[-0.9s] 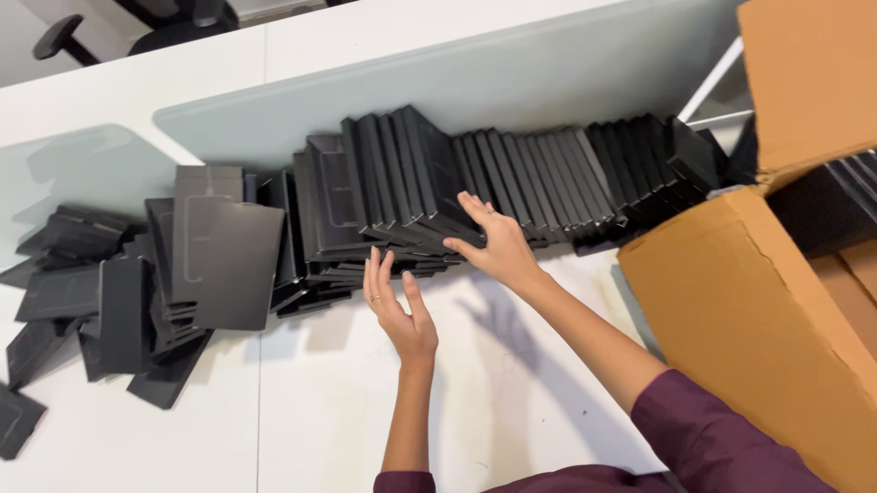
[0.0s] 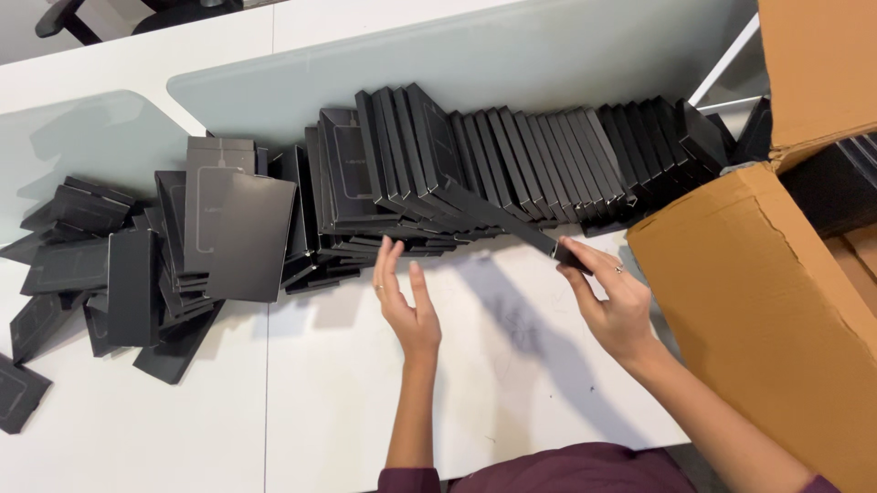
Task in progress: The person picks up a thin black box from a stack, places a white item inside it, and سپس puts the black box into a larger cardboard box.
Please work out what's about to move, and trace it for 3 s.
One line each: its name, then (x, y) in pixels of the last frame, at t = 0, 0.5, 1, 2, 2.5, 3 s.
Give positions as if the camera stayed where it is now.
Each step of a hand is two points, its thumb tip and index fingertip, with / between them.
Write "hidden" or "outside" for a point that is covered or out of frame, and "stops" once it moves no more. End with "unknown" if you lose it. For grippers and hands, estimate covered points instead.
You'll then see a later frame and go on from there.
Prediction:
thin black box: (504, 223) (509, 316) (511, 319) stops
left hand: (414, 267)/(403, 245) (512, 325)/(497, 297) (499, 329)/(496, 317) (494, 306)/(495, 314) (500, 322)/(483, 294) (490, 322)/(479, 292)
right hand: (561, 268)/(568, 241) (533, 325)/(517, 301) (530, 323)/(521, 304) (539, 321)/(531, 303) (539, 316)/(524, 298) (553, 312)/(520, 296)

